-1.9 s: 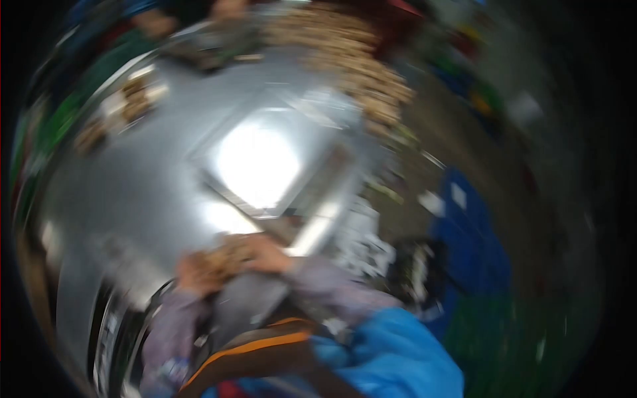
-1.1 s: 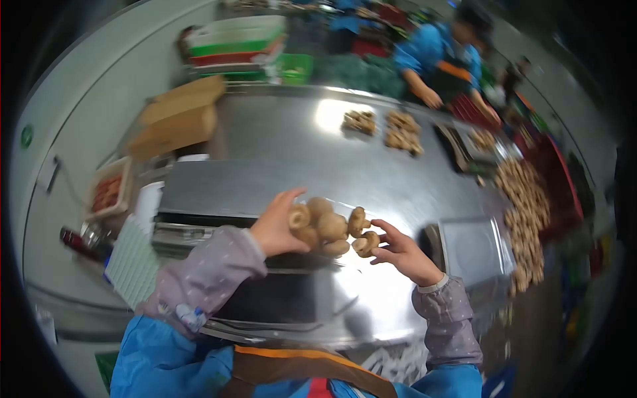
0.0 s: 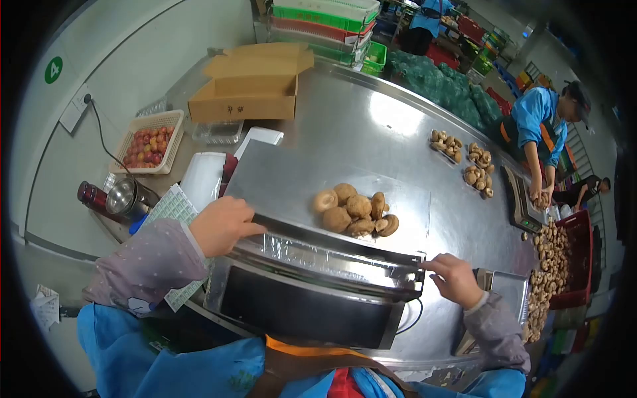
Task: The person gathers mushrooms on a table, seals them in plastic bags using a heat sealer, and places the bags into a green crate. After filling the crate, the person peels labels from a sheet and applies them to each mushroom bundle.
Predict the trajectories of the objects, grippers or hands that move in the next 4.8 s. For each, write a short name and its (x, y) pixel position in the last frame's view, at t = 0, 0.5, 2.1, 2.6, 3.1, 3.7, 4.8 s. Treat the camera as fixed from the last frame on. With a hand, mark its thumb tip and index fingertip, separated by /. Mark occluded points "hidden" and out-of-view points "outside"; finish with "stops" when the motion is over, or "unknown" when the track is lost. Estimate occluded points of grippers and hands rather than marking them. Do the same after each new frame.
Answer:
clear tray of brown mushrooms: (355, 212) (355, 212) (326, 322) (339, 384) outside (223, 396) outside
left hand: (249, 232)/(275, 224) (245, 211)/(262, 220) (275, 292)/(267, 302) (341, 368)/(351, 349) outside outside outside
right hand: (426, 272)/(417, 259) (465, 258)/(459, 266) (382, 309)/(381, 321) (324, 367)/(321, 369) outside outside/(231, 392) outside

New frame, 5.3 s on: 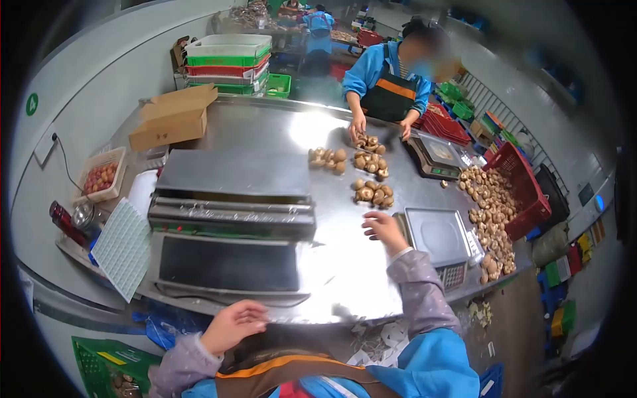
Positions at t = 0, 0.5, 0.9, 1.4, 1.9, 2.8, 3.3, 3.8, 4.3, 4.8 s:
clear tray of brown mushrooms: (372, 193) (372, 193) (369, 190) (260, 163) (242, 168) (239, 167) (232, 169) (239, 173) (242, 171) (244, 171)
left hand: (262, 326)/(264, 311) (364, 203)/(353, 177) (355, 197)/(348, 175) (240, 175)/(236, 141) (221, 181)/(224, 165) (220, 184)/(219, 157) (226, 193)/(230, 152) (235, 183)/(243, 158) (233, 186)/(241, 159) (233, 184)/(238, 154)
right hand: (366, 221)/(363, 217) (392, 187)/(393, 189) (385, 180)/(381, 182) (282, 152)/(280, 157) (255, 170)/(258, 155) (257, 171)/(259, 155) (234, 180)/(224, 156) (245, 183)/(248, 162) (258, 184)/(256, 165) (263, 178)/(266, 154)

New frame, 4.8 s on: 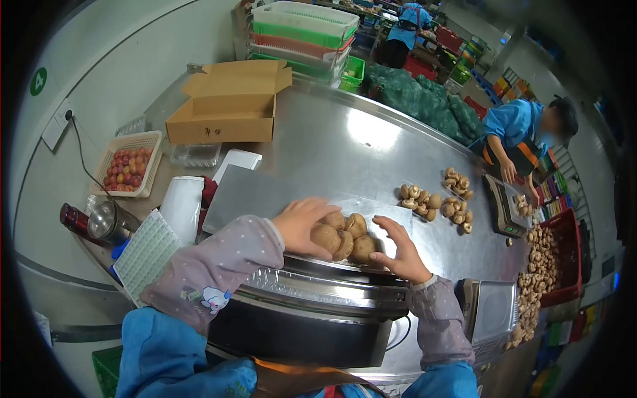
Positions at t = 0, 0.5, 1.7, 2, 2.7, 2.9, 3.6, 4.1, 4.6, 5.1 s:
clear tray of brown mushrooms: (343, 238) (334, 234) (336, 241) (336, 241) (336, 241) (336, 241) (339, 235) (332, 281) (314, 345) (311, 349)
left hand: (326, 256)/(336, 207) (320, 256)/(333, 212) (307, 353)/(291, 360) (305, 349)/(294, 351) (232, 280)/(250, 276) (254, 268)/(277, 267) (309, 200)/(309, 198) (304, 239)/(305, 267) (276, 322)/(264, 328) (255, 321)/(248, 327)
right hand: (370, 258)/(377, 221) (345, 253)/(351, 219) (332, 373)/(325, 357) (386, 343)/(377, 328) (414, 301)/(402, 296) (387, 296)/(378, 290) (371, 219)/(378, 217) (370, 264)/(360, 276) (358, 334)/(361, 336) (368, 332)/(370, 333)

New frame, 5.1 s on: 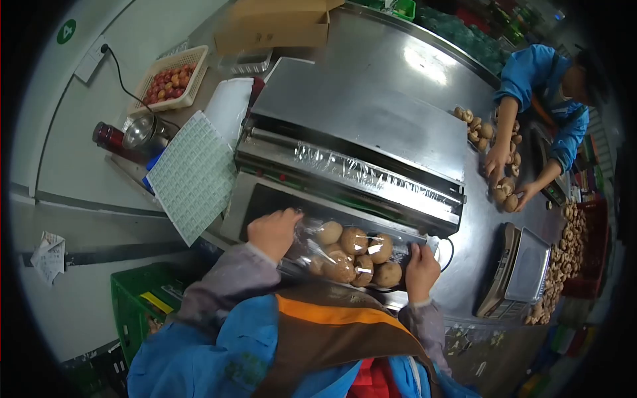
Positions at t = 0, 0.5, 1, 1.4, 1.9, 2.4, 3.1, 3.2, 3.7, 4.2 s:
clear tray of brown mushrooms: (352, 256) (312, 344) (262, 346) (154, 365) (197, 338) (173, 374) hidden hidden hidden hidden
clear tray of large brown mushrooms: (506, 194) (506, 194) (506, 194) (506, 194) (506, 194) (506, 194) (506, 194) (506, 194) (487, 194) (435, 126)
left hand: (295, 217)/(287, 224) (337, 321)/(368, 281) (286, 328)/(308, 317) (183, 364)/(170, 351) (200, 356)/(186, 345) (175, 339)/(167, 326) (506, 278)/(511, 225) (512, 245)/(510, 193) (485, 203)/(474, 169) (426, 130)/(410, 77)
right hand: (414, 248)/(414, 251) (322, 323)/(321, 324) (286, 372)/(240, 316) (140, 358)/(145, 338) (194, 334)/(193, 313) (180, 373)/(172, 362) (511, 211)/(521, 189) (506, 205)/(513, 184) (497, 208)/(494, 181) (460, 150)/(454, 121)

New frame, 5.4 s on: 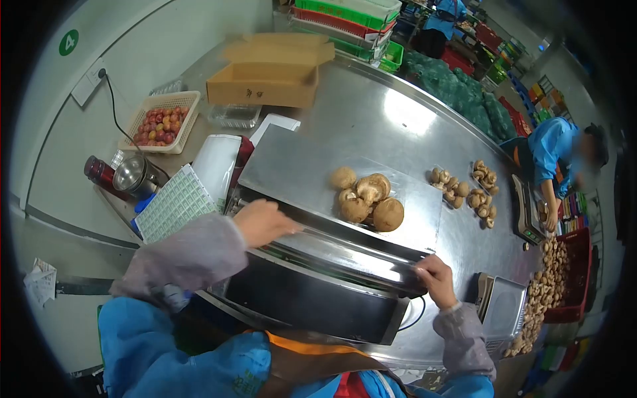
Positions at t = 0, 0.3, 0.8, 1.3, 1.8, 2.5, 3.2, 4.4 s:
clear tray of large brown mushrooms: (366, 199) (366, 199) (370, 213) (333, 310) (331, 315) outside (295, 378) (181, 349)
left hand: (288, 231)/(299, 227) (282, 111)/(306, 113) (344, 168)/(336, 192) (307, 281)/(290, 293) (285, 280)/(275, 288) (359, 393)/(388, 371) (285, 384)/(287, 372) (192, 390)/(185, 377)
right hand: (417, 271)/(416, 269) (500, 195)/(485, 192) (401, 194)/(392, 215) (363, 299)/(374, 306) (392, 311)/(387, 322) (326, 378)/(335, 374) outside/(285, 373) (183, 368)/(173, 355)

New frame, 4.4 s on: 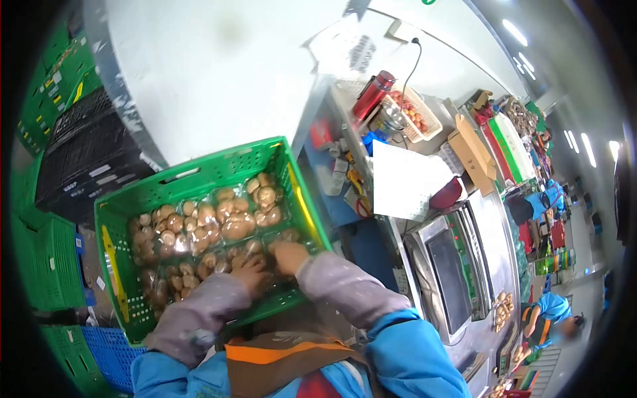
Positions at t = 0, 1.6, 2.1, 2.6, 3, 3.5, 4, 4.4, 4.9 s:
clear tray of large brown mushrooms: (286, 249) (301, 248) hidden hidden hidden hidden hidden hidden hidden
white-backed label sheet: (441, 171) (431, 157) (417, 108) (225, 364) outside outside outside outside outside
left hand: (261, 293)/(272, 275) (287, 292)/(280, 284) (381, 224)/(375, 183) (228, 344)/(206, 332) outside outside outside outside outside
right hand: (280, 266)/(277, 246) (426, 169)/(428, 170) (424, 121)/(424, 115) (272, 296)/(247, 287) (193, 375)/(191, 370) outside outside/(122, 384) (179, 269)/(159, 240) (156, 274)/(142, 266)

